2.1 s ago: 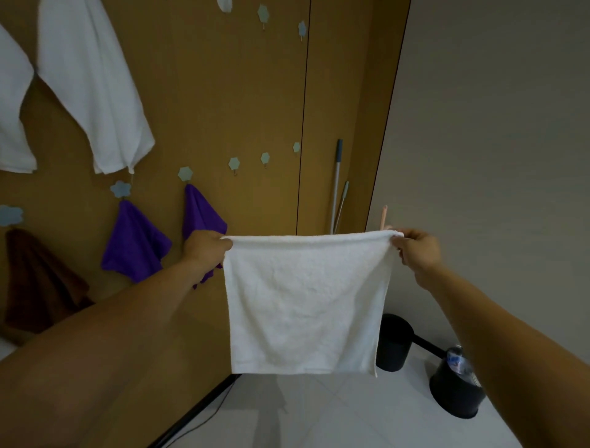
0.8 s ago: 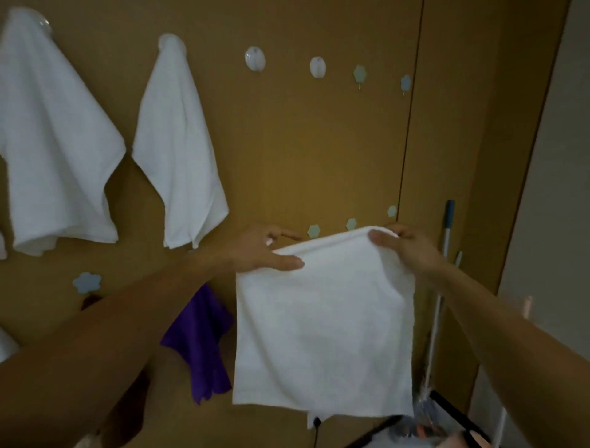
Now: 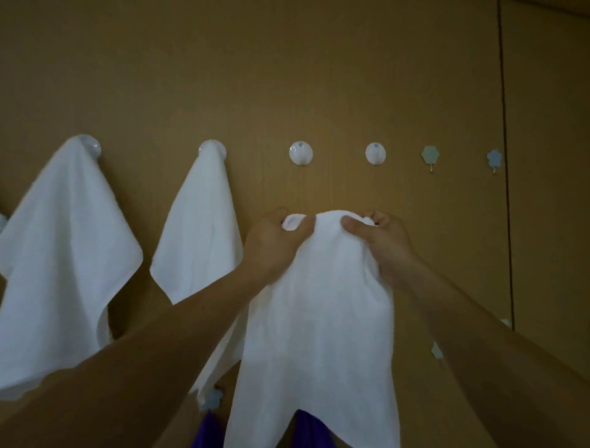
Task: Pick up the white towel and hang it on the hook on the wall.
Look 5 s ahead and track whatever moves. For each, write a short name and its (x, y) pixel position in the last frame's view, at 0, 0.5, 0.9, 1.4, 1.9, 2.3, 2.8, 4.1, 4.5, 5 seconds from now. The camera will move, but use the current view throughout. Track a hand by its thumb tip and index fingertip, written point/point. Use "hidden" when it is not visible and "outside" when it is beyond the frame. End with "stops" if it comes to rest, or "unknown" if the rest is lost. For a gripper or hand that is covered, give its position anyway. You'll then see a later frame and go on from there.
white towel: (321, 323) (302, 238) (306, 240) (304, 244) (306, 245) (310, 257) (310, 226) hidden hidden hidden
left hand: (307, 214)/(293, 234) (277, 125)/(272, 142) (283, 157)/(273, 166) (294, 164)/(290, 172) (296, 181)/(297, 171) (301, 195)/(289, 184) (310, 269)/(273, 241) unknown
right hand: (343, 220)/(360, 227) (316, 132)/(322, 132) (315, 154)/(320, 156) (315, 168)/(309, 179) (310, 180)/(307, 170) (305, 200)/(317, 186) (334, 274)/(349, 268) unknown

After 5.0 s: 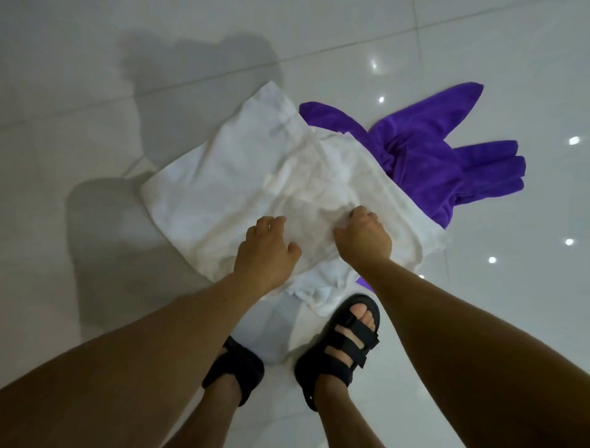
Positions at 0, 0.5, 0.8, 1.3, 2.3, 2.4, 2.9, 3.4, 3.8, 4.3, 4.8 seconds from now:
white towel: (281, 194) (283, 193) (208, 214) hidden hidden hidden hidden hidden hidden hidden hidden
left hand: (294, 239)/(280, 213) (275, 256)/(256, 217) (204, 350)/(109, 67) unknown
right hand: (345, 224)/(358, 215) (322, 229)/(330, 225) (171, 116)/(96, 168) unknown

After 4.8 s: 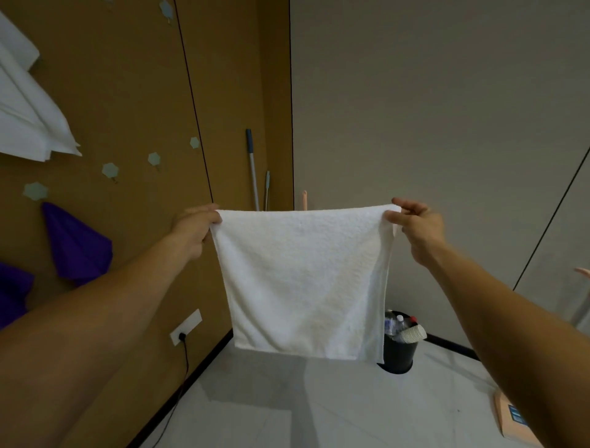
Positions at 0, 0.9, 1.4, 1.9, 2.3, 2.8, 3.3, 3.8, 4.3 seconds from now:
white towel: (306, 282) (282, 271) (230, 229) (205, 207) (192, 171) (129, 125) (77, 81) (74, 80) (68, 77)
left hand: (219, 221)/(220, 207) (202, 221)/(194, 224) (165, 184)/(169, 176) (180, 165)/(178, 174) (150, 122)/(149, 126) (88, 42)/(88, 52) outside outside outside
right hand: (383, 215)/(392, 201) (352, 208)/(354, 203) (265, 186)/(275, 180) (226, 152)/(229, 152) (183, 128)/(185, 127) (124, 50)/(129, 56) outside outside outside

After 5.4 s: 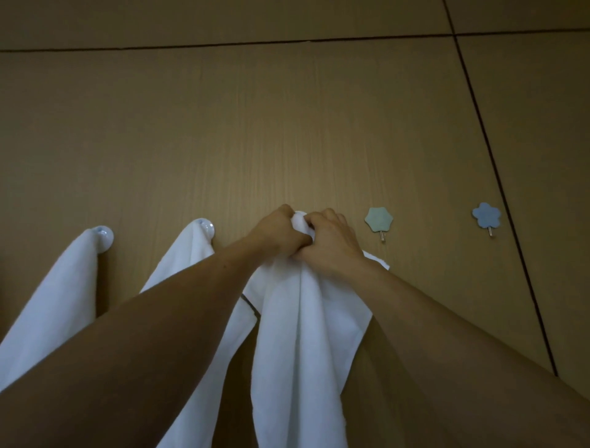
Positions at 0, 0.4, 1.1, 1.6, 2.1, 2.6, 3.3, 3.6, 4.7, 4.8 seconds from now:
white towel: (304, 337) (298, 348) (307, 356) (310, 331) (307, 346) stops
left hand: (308, 236)/(297, 221) (289, 245)/(288, 234) (291, 325)/(288, 318) outside/(310, 427) outside unknown
right hand: (293, 247)/(301, 221) (293, 249)/(305, 239) (305, 310)/(316, 301) (336, 419)/(361, 396) outside unknown

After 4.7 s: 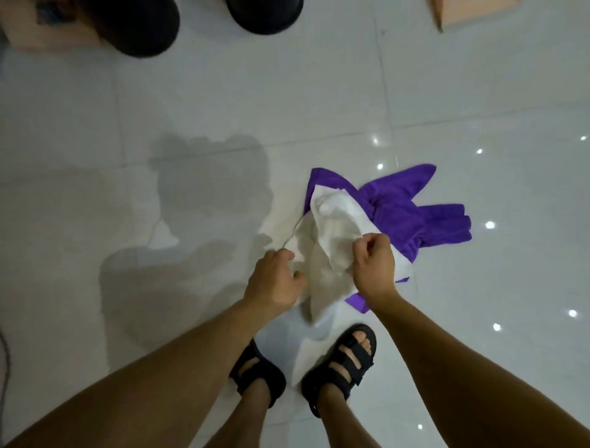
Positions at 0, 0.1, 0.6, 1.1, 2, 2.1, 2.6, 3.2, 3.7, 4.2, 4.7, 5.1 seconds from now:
left hand: (302, 270)/(292, 255) (303, 246)/(290, 226) unknown
right hand: (360, 240)/(360, 246) (365, 219)/(365, 225) unknown

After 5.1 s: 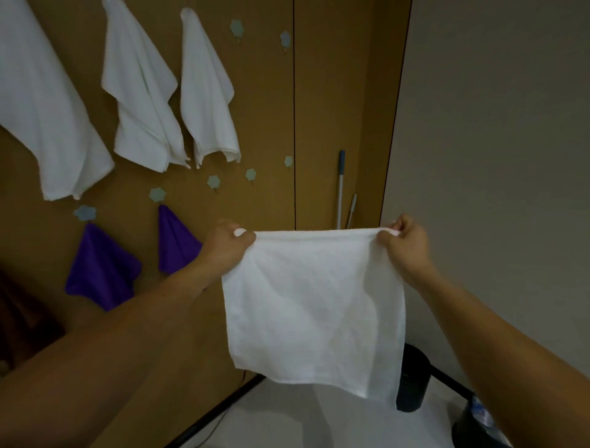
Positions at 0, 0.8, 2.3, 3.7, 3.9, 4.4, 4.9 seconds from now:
white towel: (315, 309) (289, 223) (252, 101) (247, 110) (248, 109) (254, 106) (253, 103)
left hand: (250, 233)/(245, 243) (285, 176)/(279, 181) (226, 24)/(223, 29) (245, 64)/(241, 65) (240, 60)/(238, 63) (257, 100)/(237, 79) (267, 159)/(252, 143)
right hand: (381, 234)/(388, 234) (306, 164)/(310, 170) (248, 28)/(248, 30) (249, 64)/(246, 61) (254, 66)/(258, 69) (260, 92)/(259, 89) (278, 146)/(278, 144)

